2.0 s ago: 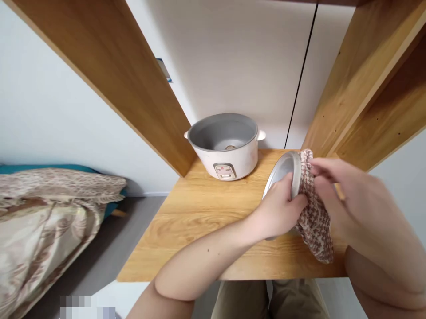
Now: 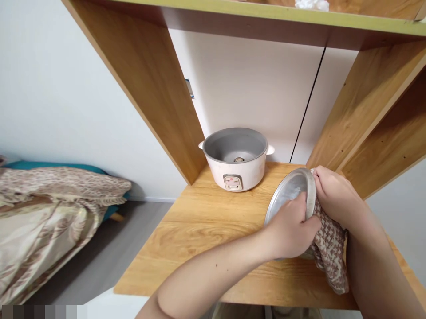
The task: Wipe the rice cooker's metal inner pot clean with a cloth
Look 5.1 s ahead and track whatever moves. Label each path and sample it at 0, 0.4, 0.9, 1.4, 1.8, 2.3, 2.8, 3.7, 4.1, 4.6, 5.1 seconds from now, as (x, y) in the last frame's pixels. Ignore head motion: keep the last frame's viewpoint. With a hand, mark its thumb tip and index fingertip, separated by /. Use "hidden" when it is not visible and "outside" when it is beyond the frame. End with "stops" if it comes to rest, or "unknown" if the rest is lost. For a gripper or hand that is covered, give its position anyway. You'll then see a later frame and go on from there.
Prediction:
right hand: (315, 178)/(320, 188) (315, 178)/(320, 189) (315, 178)/(321, 189) (315, 177)/(321, 188) (315, 177)/(319, 187) (318, 181)/(321, 190) (316, 177)/(318, 187) (318, 185)/(321, 193) (320, 191)/(324, 200) (314, 174)/(317, 183) (315, 173)/(318, 183)

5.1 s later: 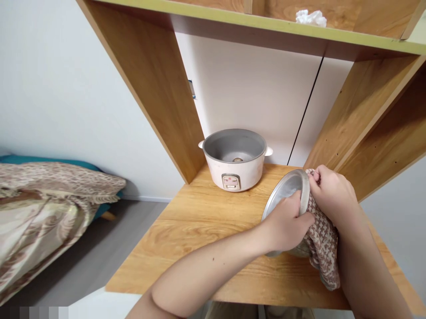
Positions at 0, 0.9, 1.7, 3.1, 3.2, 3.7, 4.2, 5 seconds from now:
brown and white patterned cloth: (323, 234) (313, 237) (322, 232) stops
left hand: (310, 214)/(315, 207) (305, 212)/(315, 205) (309, 213)/(319, 198) (309, 213)/(318, 198) (308, 213)/(318, 200) stops
right hand: (311, 175)/(314, 184) (312, 198)/(313, 208) (310, 178)/(310, 192) (310, 179)/(311, 193) (310, 183)/(311, 195) (311, 183)/(311, 194) (310, 178)/(309, 190) (311, 183)/(310, 194)

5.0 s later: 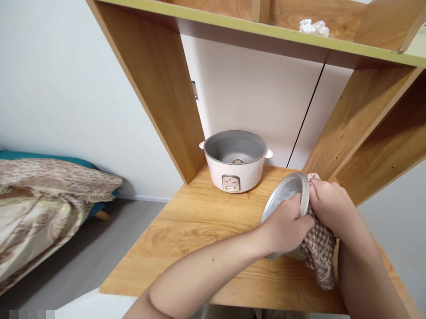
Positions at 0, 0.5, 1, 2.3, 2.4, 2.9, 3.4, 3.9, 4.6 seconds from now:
left hand: (309, 218)/(320, 205) (308, 219)/(318, 206) (310, 221)/(318, 209) (309, 221)/(320, 205) (310, 221)/(319, 205) (313, 222)/(319, 209) (319, 218)/(325, 210) (322, 222)/(326, 201) (321, 223)/(326, 198)
right hand: (311, 186)/(310, 197) (310, 185)/(311, 199) (311, 185)/(312, 198) (310, 186)/(312, 199) (310, 182)/(311, 196) (312, 188)/(312, 198) (313, 197)/(311, 202) (312, 196)/(311, 203) (309, 186)/(310, 199)

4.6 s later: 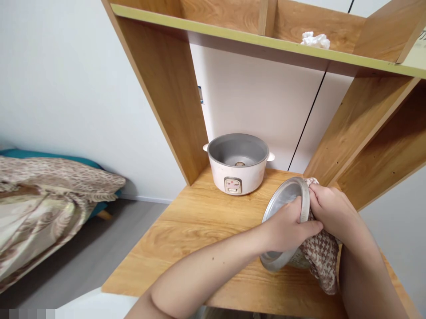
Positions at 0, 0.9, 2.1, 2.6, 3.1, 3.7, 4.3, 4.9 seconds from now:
left hand: (321, 226)/(327, 202) (317, 230)/(324, 211) (316, 231)/(323, 208) (316, 231)/(322, 209) (316, 231)/(324, 211) (317, 233)/(323, 214) (316, 231)/(325, 212) (316, 232)/(322, 216)
right hand: (309, 190)/(310, 202) (312, 190)/(315, 204) (311, 189)/(314, 204) (311, 188)/(314, 203) (312, 192)/(313, 204) (313, 191)/(315, 205) (313, 199)/(316, 209) (313, 195)/(315, 206)

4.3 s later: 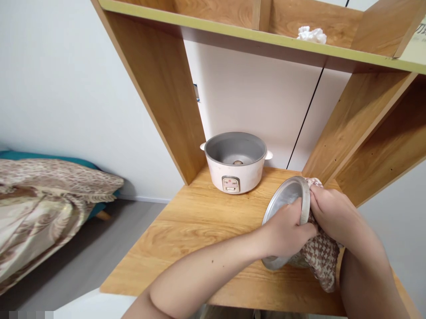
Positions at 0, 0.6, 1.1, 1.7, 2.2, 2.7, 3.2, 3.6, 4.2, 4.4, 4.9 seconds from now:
left hand: (314, 229)/(323, 210) (314, 230)/(320, 214) (313, 230)/(319, 212) (312, 228)/(321, 208) (313, 229)/(320, 210) (312, 227)/(320, 211) (313, 229)/(320, 210) (313, 227)/(320, 211) (312, 227)/(319, 213) (313, 228)/(320, 213) (313, 229)/(317, 216)
right hand: (311, 197)/(314, 207) (311, 193)/(313, 204) (309, 186)/(312, 200) (310, 188)/(312, 201) (309, 187)/(312, 201) (312, 195)/(312, 205) (309, 184)/(311, 200) (311, 194)/(312, 203) (310, 188)/(311, 200) (312, 195)/(314, 206) (310, 184)/(312, 199)

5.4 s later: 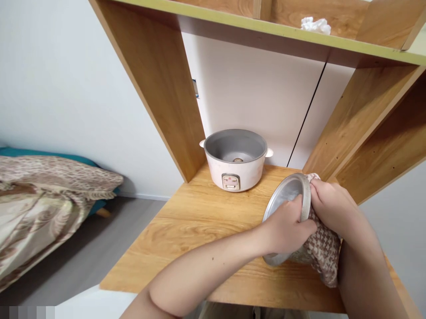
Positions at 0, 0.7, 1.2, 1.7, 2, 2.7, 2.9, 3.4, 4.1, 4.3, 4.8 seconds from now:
right hand: (312, 187)/(314, 200) (314, 196)/(314, 205) (311, 185)/(312, 199) (316, 200)/(314, 206) (312, 190)/(313, 200) (315, 195)/(316, 205) (312, 191)/(314, 200) (314, 195)/(315, 204) (313, 191)/(315, 201) (314, 196)/(317, 206) (314, 197)/(317, 206)

